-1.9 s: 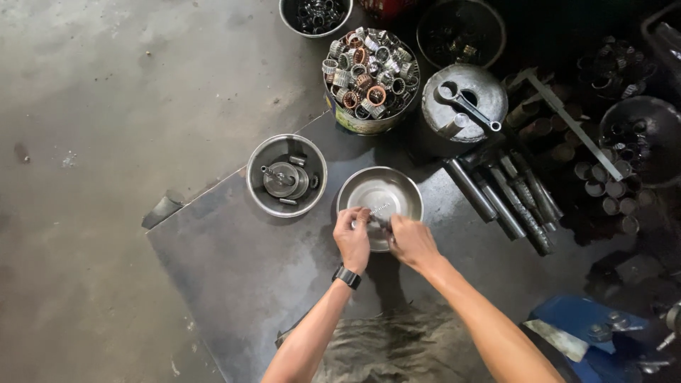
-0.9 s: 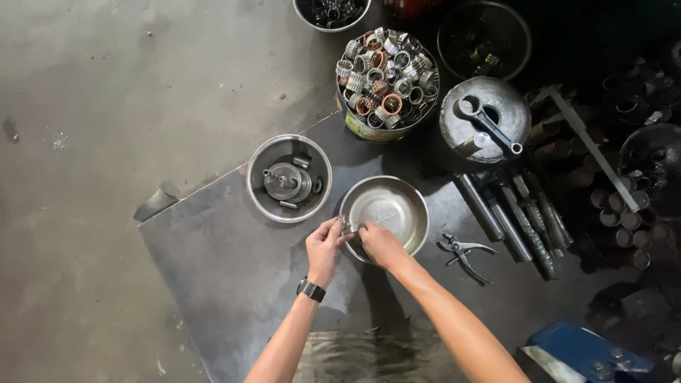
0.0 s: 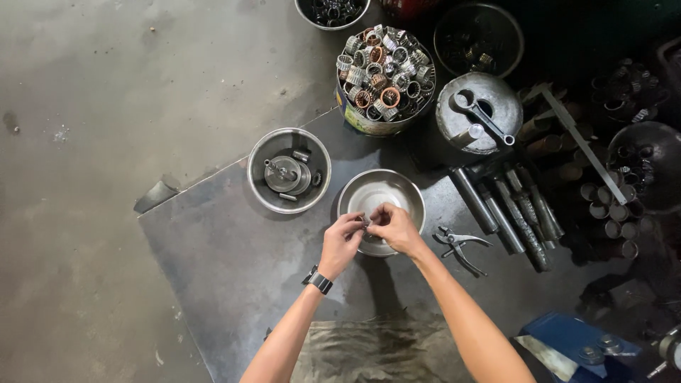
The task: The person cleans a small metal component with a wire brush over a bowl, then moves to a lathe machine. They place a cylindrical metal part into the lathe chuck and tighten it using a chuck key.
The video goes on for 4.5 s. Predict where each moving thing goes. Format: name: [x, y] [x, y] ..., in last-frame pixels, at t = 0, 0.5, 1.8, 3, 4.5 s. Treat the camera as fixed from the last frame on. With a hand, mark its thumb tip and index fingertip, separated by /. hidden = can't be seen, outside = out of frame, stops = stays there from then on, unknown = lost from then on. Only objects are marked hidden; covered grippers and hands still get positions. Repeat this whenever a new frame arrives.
small needle bearing cage: [365, 221] [355, 217] [356, 221] [350, 227] [346, 226]
left hand: [361, 230]/[365, 224] [351, 223]/[356, 216] [353, 226]/[357, 220] [350, 232]/[353, 225] [345, 231]/[349, 226]
right hand: [368, 228]/[372, 219] [376, 238]/[376, 231] [384, 235]/[382, 233] [370, 244]/[372, 239] [365, 239]/[367, 238]

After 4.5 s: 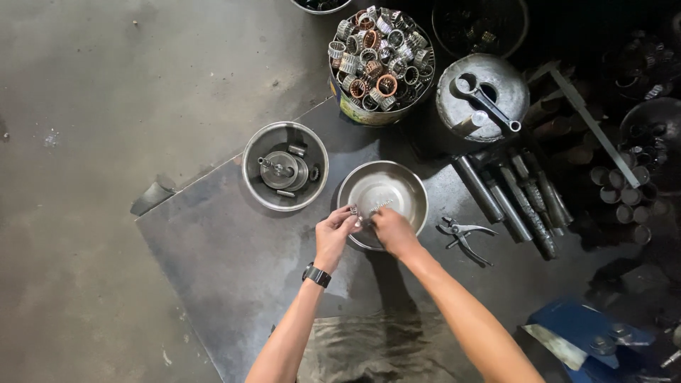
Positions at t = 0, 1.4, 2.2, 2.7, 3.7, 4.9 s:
metal pliers: [463, 235] [429, 218] [377, 219] [376, 219] [369, 219] [419, 212]
left hand: [353, 217]/[357, 212] [345, 213]/[350, 208] [348, 210]/[355, 207] [352, 211]/[357, 208] [349, 206]/[349, 205] [341, 202]/[347, 207]
right hand: [374, 225]/[376, 223] [416, 232]/[428, 199] [383, 229]/[392, 228] [377, 227]/[386, 227] [370, 226]/[379, 224] [411, 214]/[420, 209]

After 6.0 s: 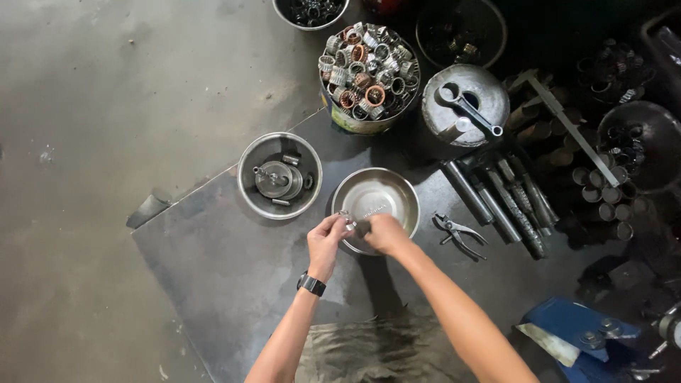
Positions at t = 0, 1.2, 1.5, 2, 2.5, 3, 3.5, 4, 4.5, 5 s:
left hand: [341, 220]/[345, 214] [350, 220]/[353, 208] [350, 221]/[354, 212] [354, 223]/[357, 215] [359, 227]/[362, 221] [352, 219]/[355, 209] [357, 224]/[361, 216] [349, 225]/[353, 217] [352, 224]/[355, 218] [347, 221]/[350, 215]
right hand: [368, 236]/[369, 229] [374, 230]/[377, 225] [374, 231]/[377, 224] [373, 219]/[373, 216] [365, 220]/[367, 216] [378, 234]/[381, 228] [367, 218]/[366, 214] [384, 212]/[387, 207] [379, 222]/[385, 216] [375, 219]/[380, 215]

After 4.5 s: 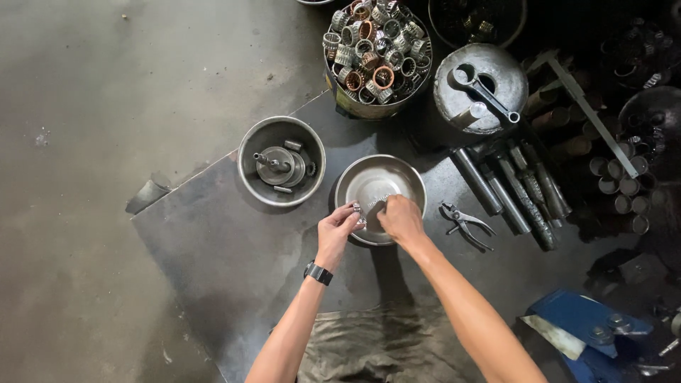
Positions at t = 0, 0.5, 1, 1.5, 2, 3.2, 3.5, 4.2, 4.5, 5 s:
small needle bearing cage: [356, 209] [351, 205] [356, 207] [359, 202] [360, 203] [365, 202] [364, 201] [359, 201] [359, 196] [369, 202]
metal pliers: [465, 223] [465, 223] [465, 223] [465, 223] [457, 245] [389, 210] [387, 209] [384, 208] [394, 207] [515, 263]
left hand: [356, 214]/[359, 207] [351, 211]/[354, 204] [355, 213]/[357, 206] [359, 212]/[362, 204] [357, 207]/[362, 202] [362, 205]/[363, 204] [362, 203]/[363, 203] [359, 199]/[359, 201] [357, 198]/[359, 194] [371, 211]/[371, 202]
right hand: [382, 212]/[389, 206] [378, 208]/[383, 204] [369, 205]/[367, 201] [380, 196]/[383, 192] [449, 238]/[437, 234] [386, 219]/[394, 220] [384, 218]/[394, 216] [383, 217]/[391, 212] [395, 218]/[393, 203] [466, 201]/[476, 191]

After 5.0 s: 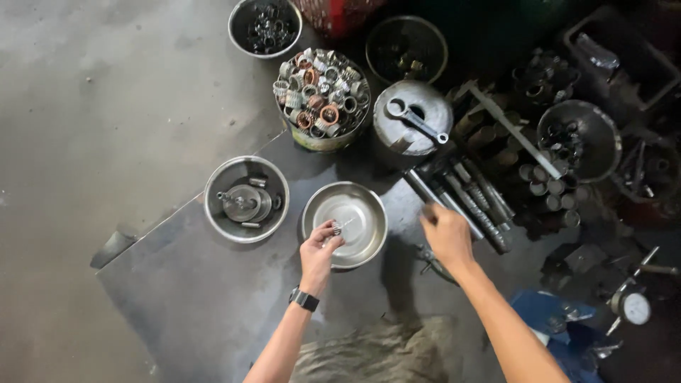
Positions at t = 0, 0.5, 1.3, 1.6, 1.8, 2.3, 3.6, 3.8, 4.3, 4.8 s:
small needle bearing cage: [336, 230] [332, 229] [360, 242] [369, 247] [372, 249] [372, 250] [340, 207] [341, 211] [358, 220] hidden
short steel crank pin: [402, 144] [395, 179] [372, 243] [383, 247] [388, 247] [384, 250] [338, 215] [336, 219] [363, 225] [409, 131]
steel connecting rod: [417, 121] [417, 121] [417, 121] [417, 121] [417, 121] [417, 121] [330, 213] [330, 219] [350, 221] [389, 110]
left hand: [338, 238]/[339, 230] [325, 227]/[332, 224] [356, 253]/[356, 231] [368, 257]/[367, 234] [373, 260]/[373, 238] [373, 224]/[375, 191] [319, 207]/[333, 180] [325, 212]/[335, 187] [346, 218]/[354, 199] [387, 123]/[386, 92]
right hand: [422, 219]/[430, 209] [393, 185]/[394, 172] [371, 251]/[366, 238] [374, 261]/[371, 243] [379, 258]/[376, 242] [382, 255]/[373, 244] [349, 220]/[354, 199] [349, 224]/[352, 202] [358, 231]/[361, 213] [390, 146]/[407, 138]

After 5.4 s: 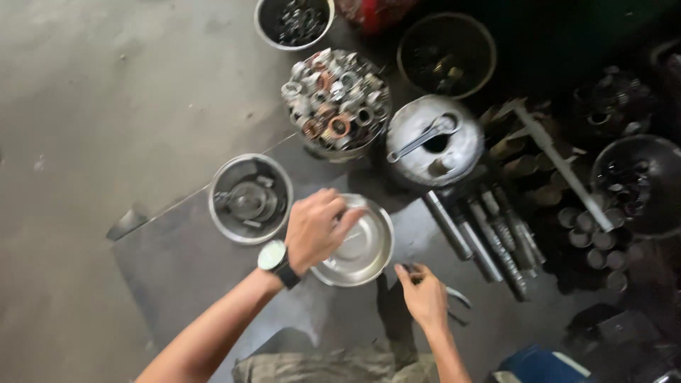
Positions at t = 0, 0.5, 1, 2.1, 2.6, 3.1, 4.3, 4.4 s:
shallow steel dish: [351, 242] [349, 252] [352, 247] hidden hidden [294, 281] [368, 298] [368, 298]
left hand: [364, 213]/[340, 217] [326, 263]/[323, 263] [322, 255]/[326, 261] unknown
right hand: [402, 265]/[411, 266] [404, 260]/[405, 266] [396, 265]/[382, 263] [535, 259]/[530, 257] [536, 264]/[529, 256] [551, 266]/[545, 259] [383, 184]/[369, 188] [383, 181]/[370, 181]

